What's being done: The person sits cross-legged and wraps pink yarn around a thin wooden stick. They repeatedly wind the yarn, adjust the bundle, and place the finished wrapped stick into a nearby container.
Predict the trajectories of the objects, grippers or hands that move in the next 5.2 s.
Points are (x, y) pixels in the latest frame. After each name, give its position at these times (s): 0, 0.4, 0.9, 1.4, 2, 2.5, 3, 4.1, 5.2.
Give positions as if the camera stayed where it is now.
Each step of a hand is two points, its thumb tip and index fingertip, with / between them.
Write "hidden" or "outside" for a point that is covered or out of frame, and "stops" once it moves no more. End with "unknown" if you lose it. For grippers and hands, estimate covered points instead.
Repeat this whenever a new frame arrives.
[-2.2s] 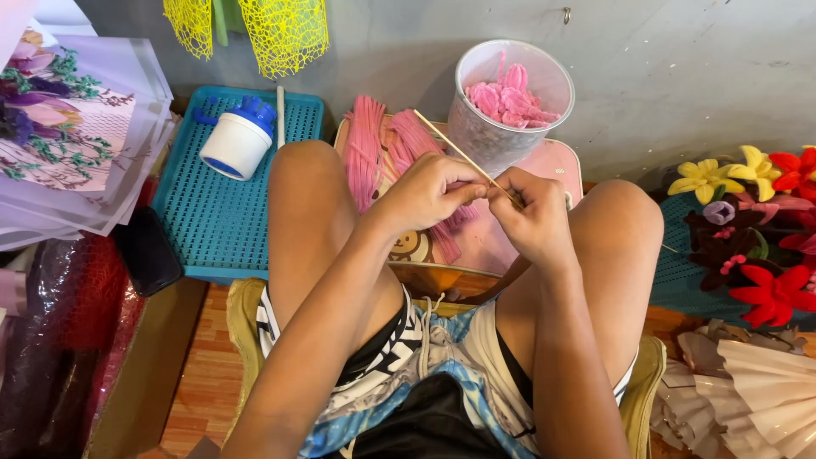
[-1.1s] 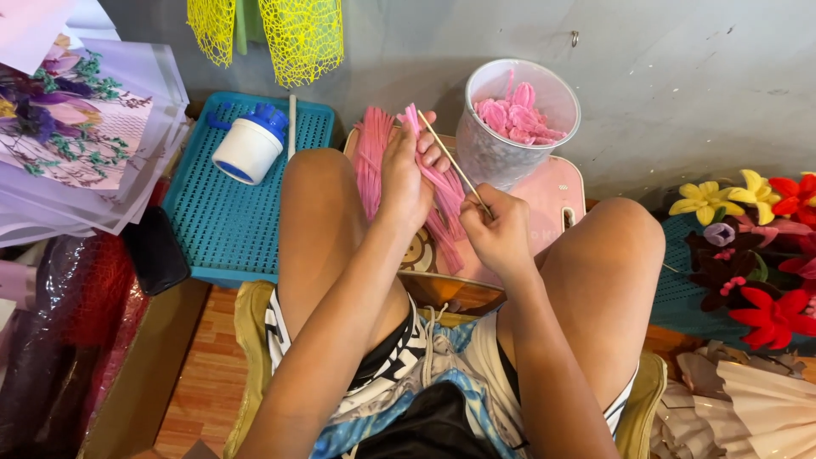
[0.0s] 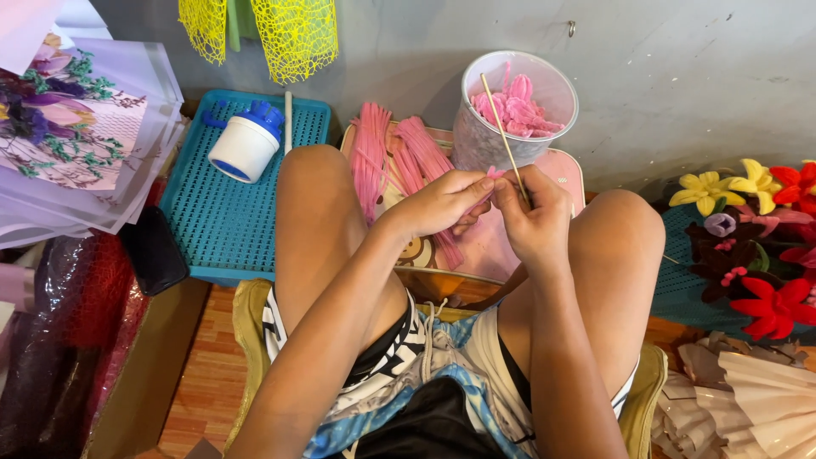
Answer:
thin wooden stick: (505, 140) (502, 139) (476, 139) (482, 140) (502, 145) (507, 156) (432, 183) (491, 107) (472, 125)
folded pink pipe cleaner bunch: (490, 180) (462, 215) (456, 162) (466, 163) (495, 200) (476, 207) (458, 213) (455, 183) (428, 151)
left hand: (492, 180)/(483, 205) (491, 199)/(491, 229) (458, 133)/(470, 153) (461, 144)/(473, 156) (494, 209)/(490, 202) (501, 208)/(494, 200) (454, 212)/(459, 219) (464, 169)/(465, 185) (423, 130)/(422, 119)
right hand: (499, 181)/(495, 189) (486, 193)/(482, 192) (453, 190)/(472, 172) (478, 178)/(477, 183) (500, 196)/(500, 199) (502, 200)/(500, 205) (461, 213)/(466, 223) (469, 162)/(463, 185) (464, 165)/(458, 160)

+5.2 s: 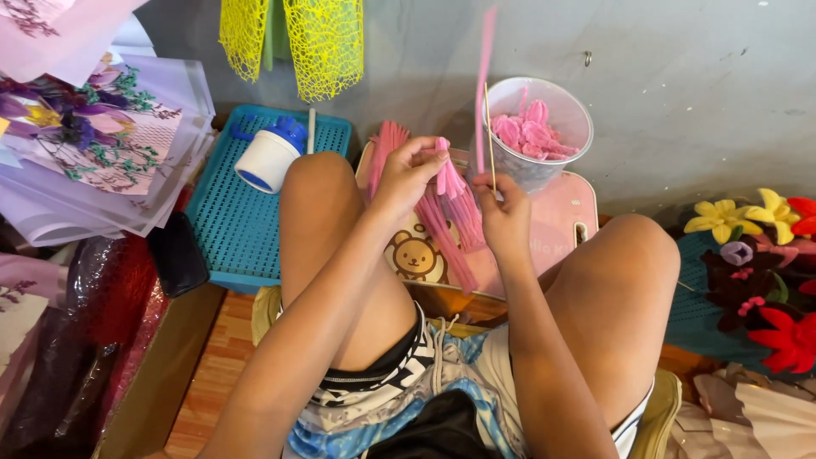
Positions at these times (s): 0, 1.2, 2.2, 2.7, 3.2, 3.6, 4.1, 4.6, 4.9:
thin wooden stick: (491, 147) (466, 151) (487, 153) (519, 133) (523, 131) (531, 126) (535, 125) (592, 130) (608, 135)
folded pink pipe cleaner bunch: (447, 170) (455, 176) (445, 162) (452, 176) (450, 171) (444, 186) (444, 180) hidden hidden
long pink pipe cleaner: (483, 89) (459, 130) (466, 156) (437, 159) (427, 143) (416, 132) (429, 144) (448, 171) (456, 199)
left hand: (444, 150)/(443, 139) (454, 165)/(453, 159) (446, 164)/(452, 154) (456, 174)/(448, 163) (450, 146)/(447, 131) (461, 170)/(470, 163) (446, 148)/(459, 163) (468, 180)/(482, 176) (464, 200)/(478, 206)
right hand: (482, 184)/(476, 179) (463, 192)/(469, 184) (477, 199)/(471, 186) (493, 184)/(485, 174) (497, 184)/(487, 175) (504, 183)/(496, 175) (507, 181)/(491, 168) (540, 168)/(531, 164) (548, 172)/(547, 166)

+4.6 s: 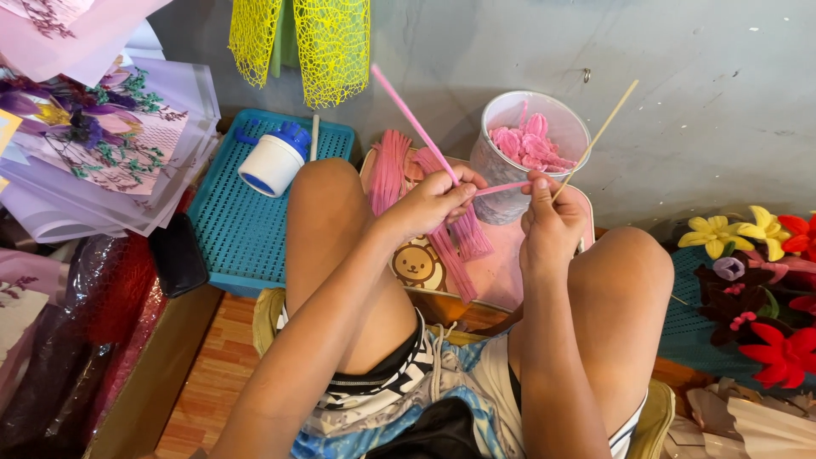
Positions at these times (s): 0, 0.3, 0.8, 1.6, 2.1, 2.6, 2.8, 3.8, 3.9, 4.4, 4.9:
thin wooden stick: (593, 143) (608, 148) (645, 164) (550, 144) (532, 151) (610, 143) (629, 145) (676, 156) (691, 158) (703, 180) (721, 192)
folded pink pipe cleaner bunch: hidden hidden hidden hidden hidden (469, 221) (466, 199) hidden hidden hidden hidden
long pink pipe cleaner: (453, 179) (459, 206) (473, 206) (469, 269) (466, 273) (472, 216) (471, 197) (507, 212) (511, 214) (510, 214) (519, 214)
left hand: (472, 188)/(485, 184) (467, 207)/(480, 214) (478, 193)/(480, 207) (475, 268)/(462, 284) (469, 276)/(460, 292) (493, 238)/(486, 224) (490, 217)/(484, 192) (501, 213)/(493, 224) (507, 216)/(501, 226) (499, 218)/(484, 230) (509, 219)/(500, 230)
right hand: (542, 178)/(533, 174) (549, 182)/(548, 177) (579, 186)/(577, 187) (516, 195)/(522, 177) (502, 194)/(510, 177) (571, 184)/(565, 188) (582, 181)/(575, 187) (627, 189)/(618, 201) (637, 193)/(627, 204) (636, 197)/(630, 211) (645, 202)/(632, 206)

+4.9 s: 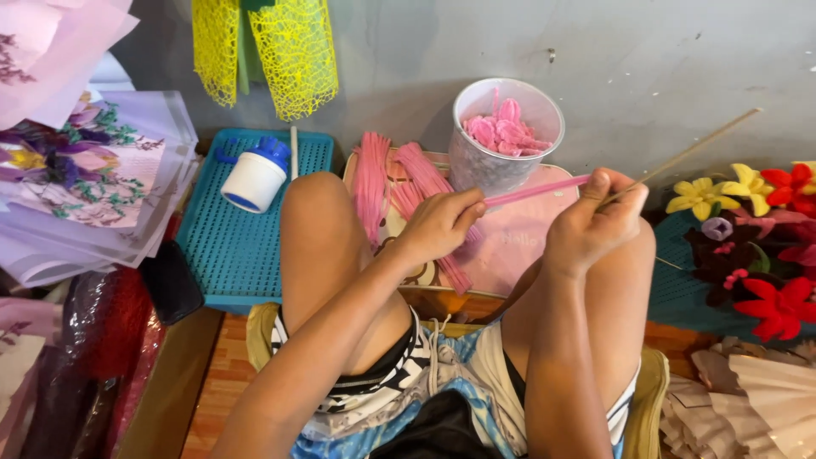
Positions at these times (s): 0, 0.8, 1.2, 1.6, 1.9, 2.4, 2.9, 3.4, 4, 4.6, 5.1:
thin wooden stick: (682, 156) (492, 146) (478, 153) (428, 196) (425, 188) (422, 200) (477, 171) (476, 175) (428, 192) (438, 176) (462, 155)
folded pink pipe cleaner bunch: hidden hidden hidden (438, 220) (441, 222) (439, 224) (440, 231) (448, 238) (428, 230) (437, 230) (457, 233)
long pink pipe cleaner: (492, 201) (467, 178) (463, 186) (457, 204) (462, 201) (460, 199) (463, 202) (467, 211) (454, 205) (462, 197) (468, 198)
left hand: (483, 207)/(476, 219) (457, 189)/(459, 198) (452, 189)/(453, 204) (439, 203)/(433, 214) (442, 203)/(447, 213) (444, 212)/(446, 227) (446, 214)/(443, 217) (463, 226)/(455, 227) (450, 215)/(452, 216) (452, 212)/(455, 213) (457, 216)/(453, 215)
right hand: (612, 174)/(600, 180) (463, 174)/(471, 171) (460, 195)/(465, 184) (433, 212)/(431, 207) (440, 211)/(439, 207) (454, 215)/(456, 215) (472, 209)/(469, 218) (471, 218)/(474, 228) (455, 211)/(459, 216) (461, 206)/(464, 216) (464, 204)/(468, 215)

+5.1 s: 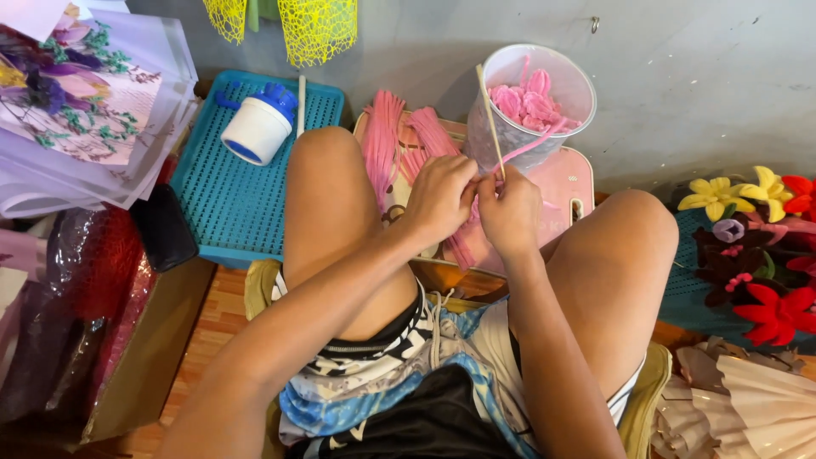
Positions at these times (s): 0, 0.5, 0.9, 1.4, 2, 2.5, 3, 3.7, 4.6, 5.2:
thin wooden stick: (491, 124) (494, 134) (491, 132) (523, 101) (520, 104) (511, 108) (509, 111) (472, 212) (487, 202) (460, 260)
folded pink pipe cleaner bunch: (474, 207) (454, 185) (427, 155) (413, 147) (421, 158) (422, 157) (434, 153) (466, 117) (484, 133) (481, 202)
long pink pipe cleaner: (491, 171) (465, 163) (433, 121) (413, 114) (430, 124) (431, 122) (448, 127) (509, 95) (513, 123) (497, 177)
left hand: (477, 189)/(473, 188) (463, 175)/(462, 164) (436, 123)/(435, 120) (417, 114)/(418, 110) (434, 125)/(435, 121) (435, 124)/(436, 120) (453, 131)/(454, 121) (506, 101)/(512, 91) (504, 135)/(512, 125) (494, 185)/(500, 174)
right hand: (486, 177)/(488, 189) (506, 176)/(502, 176) (500, 172)/(498, 175) (530, 163)/(516, 139) (530, 158)/(519, 150) (518, 161)/(509, 154) (527, 162)/(530, 145) (541, 221)/(534, 220) (544, 221)/(537, 224) (503, 256)/(498, 264)

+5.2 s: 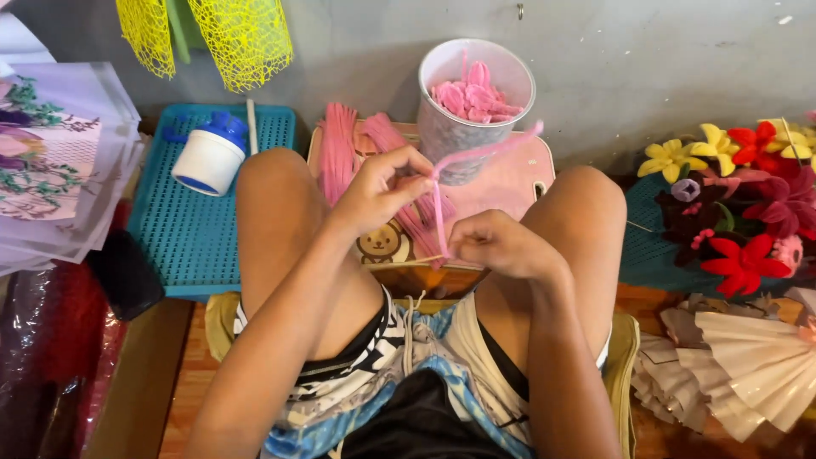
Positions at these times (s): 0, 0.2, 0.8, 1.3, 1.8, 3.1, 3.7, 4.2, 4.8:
thin wooden stick: (414, 261) (445, 215) (493, 145) hidden hidden (432, 248) (412, 274) (428, 248) (412, 272)
folded pink pipe cleaner bunch: (423, 201) (421, 188) (423, 198) (418, 201) (419, 209) (420, 223) (423, 231) (421, 230) (423, 248)
long pink pipe cleaner: (435, 175) (424, 157) (436, 177) (418, 176) (424, 190) (422, 203) (426, 214) (427, 214) (426, 227)
left hand: (433, 183)/(437, 171) (428, 164)/(427, 154) (435, 182)/(445, 163) (428, 189)/(430, 183) (434, 202)/(433, 189) (434, 218)/(435, 206) (444, 234)/(445, 223) (440, 237)/(444, 227) (437, 258)/(443, 251)
right hand: (456, 251)/(451, 260) (499, 215)/(492, 223) (522, 170)/(513, 174) (479, 208)/(477, 209) (501, 198)/(487, 199) (464, 243)/(460, 248) (469, 249)/(471, 266) (473, 238)/(477, 251) (472, 253)/(477, 267)

